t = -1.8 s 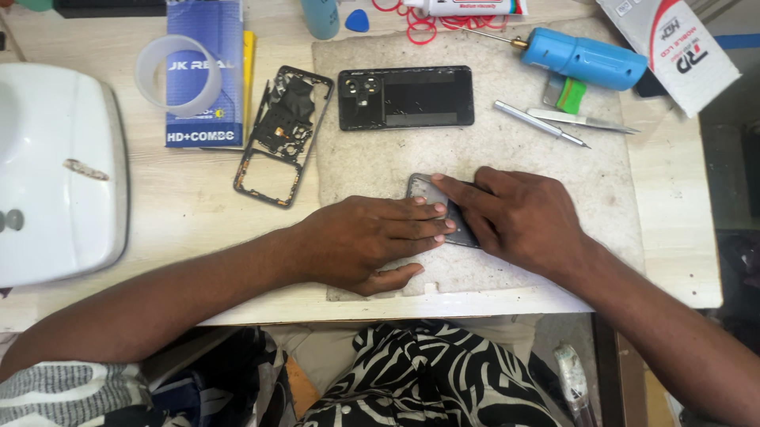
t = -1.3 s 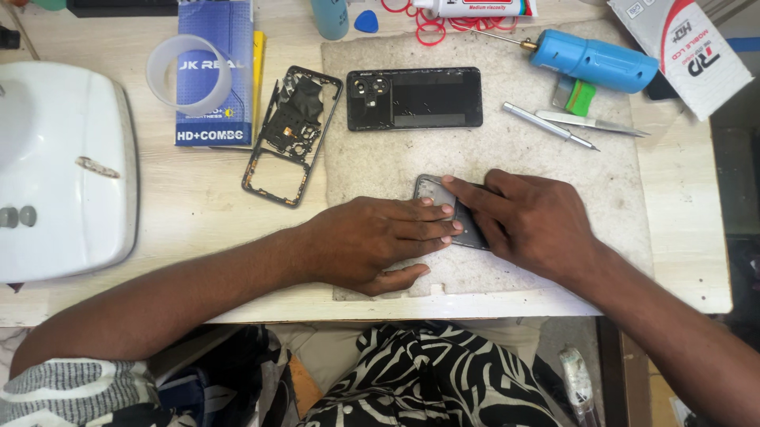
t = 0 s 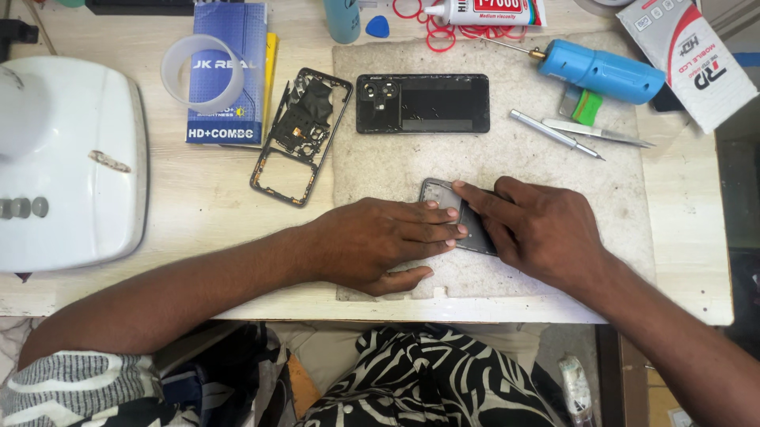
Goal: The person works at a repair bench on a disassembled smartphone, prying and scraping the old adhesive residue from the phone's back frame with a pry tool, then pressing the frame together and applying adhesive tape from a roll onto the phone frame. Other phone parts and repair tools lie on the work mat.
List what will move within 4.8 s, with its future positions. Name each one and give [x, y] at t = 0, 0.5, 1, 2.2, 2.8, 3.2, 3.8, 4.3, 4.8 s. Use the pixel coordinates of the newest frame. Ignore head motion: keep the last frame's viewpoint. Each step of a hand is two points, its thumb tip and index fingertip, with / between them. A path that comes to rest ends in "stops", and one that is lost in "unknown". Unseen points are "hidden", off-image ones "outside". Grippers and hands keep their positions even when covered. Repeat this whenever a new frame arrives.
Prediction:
green-handled pry tool: hidden hidden hidden [490, 192] [491, 196] [502, 200] [518, 207] stops
left hand: [428, 277]/[450, 242] [428, 277]/[453, 241] [429, 276]/[452, 242] [430, 188]/[420, 179] [418, 160]/[385, 181] [433, 239]/[429, 219] [432, 260]/[439, 227] stops
right hand: [485, 221]/[452, 185] [485, 219]/[455, 184] [480, 209]/[444, 180] [485, 206]/[461, 189] [484, 208]/[462, 193] [509, 211]/[467, 187] [504, 230]/[476, 196] stops

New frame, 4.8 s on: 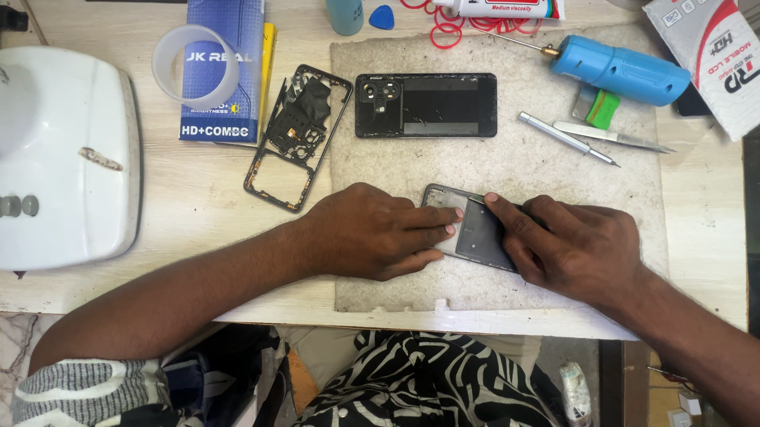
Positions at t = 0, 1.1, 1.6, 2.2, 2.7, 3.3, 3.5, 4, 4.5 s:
green-handled pry tool: [526, 212] [517, 212] [517, 212] [509, 209] [515, 209] [519, 207] hidden hidden hidden
right hand: [509, 233]/[487, 197] [508, 236]/[482, 197] [508, 238]/[485, 198] [504, 239]/[476, 195] [503, 236]/[478, 194] [504, 235]/[477, 192] [495, 232]/[466, 191] [484, 228]/[458, 188] [479, 229]/[454, 188]

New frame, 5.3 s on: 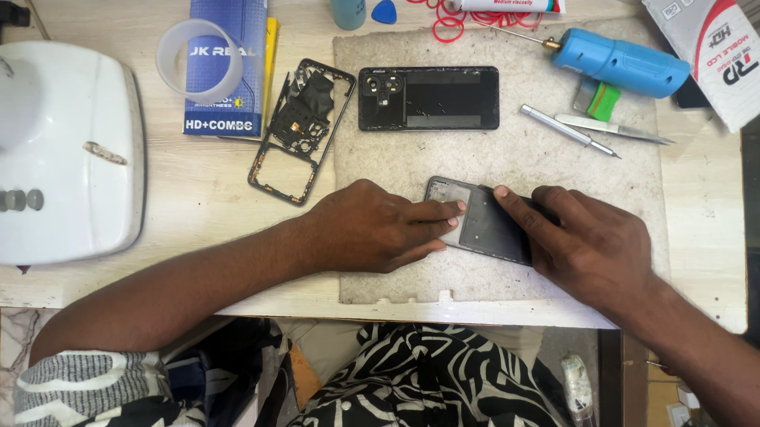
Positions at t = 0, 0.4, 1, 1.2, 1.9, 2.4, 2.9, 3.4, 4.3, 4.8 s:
grey phone chassis frame: [490, 224] [489, 222] [496, 220] [492, 221] [491, 218] [489, 139] [488, 129] [485, 180] [493, 201] [493, 199]
green-handled pry tool: hidden hidden [552, 184] [528, 193] [528, 220] [545, 188] [518, 130] [531, 167] [548, 222] [495, 263]
left hand: [436, 252]/[439, 222] [439, 253]/[442, 220] [441, 244]/[446, 223] [450, 233]/[464, 178] [433, 248]/[434, 170] [436, 207]/[437, 123] [364, 125]/[391, 85] [371, 129]/[401, 84] [449, 269]/[466, 212] [430, 258]/[466, 223]
right hand: [536, 235]/[497, 193] [513, 237]/[479, 183] [538, 183]/[520, 143] [519, 203]/[506, 174] [521, 219]/[509, 196] [532, 198]/[535, 165] [487, 186]/[521, 106] [518, 221]/[485, 140] [555, 246]/[532, 207] [510, 282]/[471, 255]

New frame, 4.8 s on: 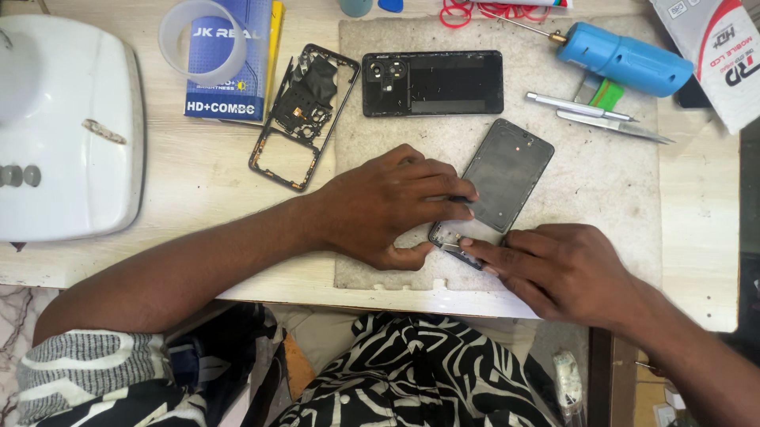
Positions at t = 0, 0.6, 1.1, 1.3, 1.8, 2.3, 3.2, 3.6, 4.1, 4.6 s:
green-handled pry tool: [492, 257] [488, 258] hidden hidden hidden hidden hidden hidden hidden [469, 265]
left hand: [427, 250]/[465, 216] [413, 238]/[462, 217] [443, 263]/[464, 219] [444, 262]/[463, 218] [444, 258]/[464, 216] [442, 258]/[463, 214] [436, 261]/[461, 213] [442, 263]/[464, 219] [436, 258]/[465, 215] [442, 256]/[467, 209]
right hand: [506, 277]/[468, 248] [499, 274]/[465, 244] [484, 283]/[450, 242] [481, 286]/[452, 243] [492, 275]/[460, 238] [471, 281]/[454, 245] [476, 284]/[458, 246] [473, 290]/[453, 242] [456, 288]/[450, 240] [461, 288]/[457, 241]

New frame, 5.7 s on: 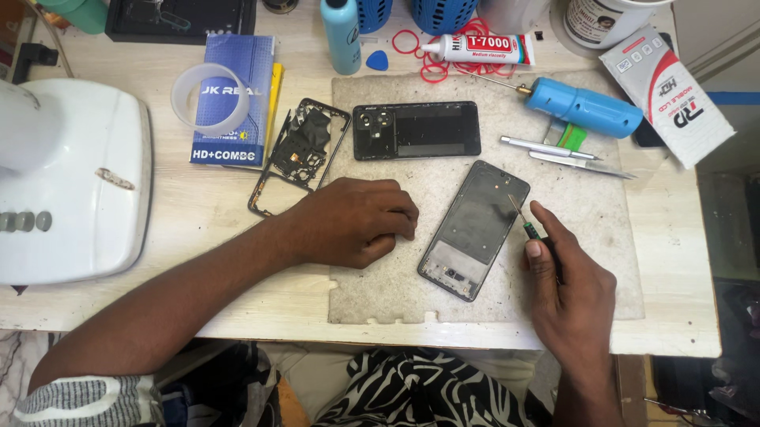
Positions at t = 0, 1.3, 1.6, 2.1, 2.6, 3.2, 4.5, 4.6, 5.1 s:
grey phone chassis frame: [474, 230] [458, 233] [449, 231] [445, 231] [443, 232] [443, 234] [455, 231] [457, 230] [461, 225]
green-handled pry tool: [533, 234] [505, 208] [520, 277] [519, 291] [522, 297] [518, 300] [495, 291] [494, 289] [485, 275]
left hand: [390, 238]/[401, 237] [439, 288]/[455, 252] [464, 321]/[456, 236] [472, 318]/[448, 228] [471, 318]/[446, 231] [472, 327]/[446, 236] [476, 311]/[449, 218] [463, 304]/[449, 212] [433, 277]/[446, 208]
right hand: [530, 242]/[538, 207] [499, 232]/[488, 193] [537, 291]/[503, 271] [533, 325]/[485, 297] [540, 319]/[483, 294] [546, 328]/[483, 297] [504, 323]/[469, 275] [504, 321]/[466, 273] [501, 302]/[458, 260]

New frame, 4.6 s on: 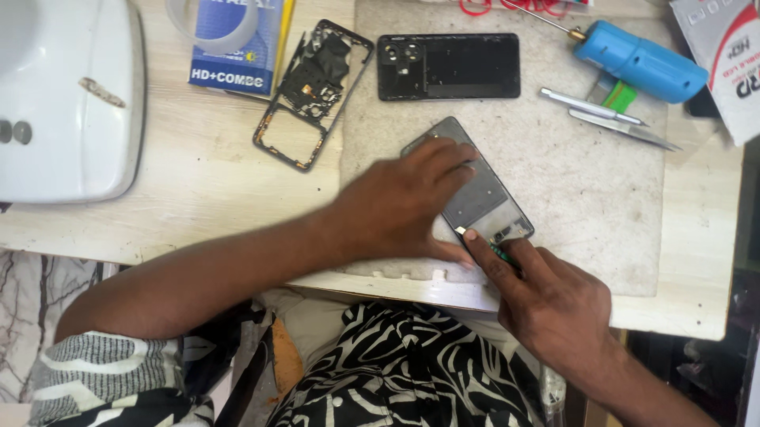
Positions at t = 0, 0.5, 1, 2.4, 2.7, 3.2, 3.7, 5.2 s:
grey phone chassis frame: [468, 190] [471, 185] [467, 176] [487, 161] [495, 179] [498, 185] [500, 185] [501, 177]
green-handled pry tool: [498, 253] [490, 239] [470, 198] [513, 191] [514, 223] [495, 240] [493, 243] [483, 233]
left hand: [466, 265]/[464, 169] [438, 236]/[461, 165] [427, 213]/[470, 150] [471, 209]/[460, 101] [475, 241]/[452, 146] [440, 246]/[447, 151] [443, 246]/[431, 164] [442, 245]/[438, 160]
right hand: [501, 285]/[472, 234] [502, 266]/[466, 221] [480, 238]/[445, 181] [515, 215]/[477, 170] [511, 238]/[480, 205] [487, 259]/[460, 229] [483, 266]/[461, 233] [464, 251]/[452, 210]

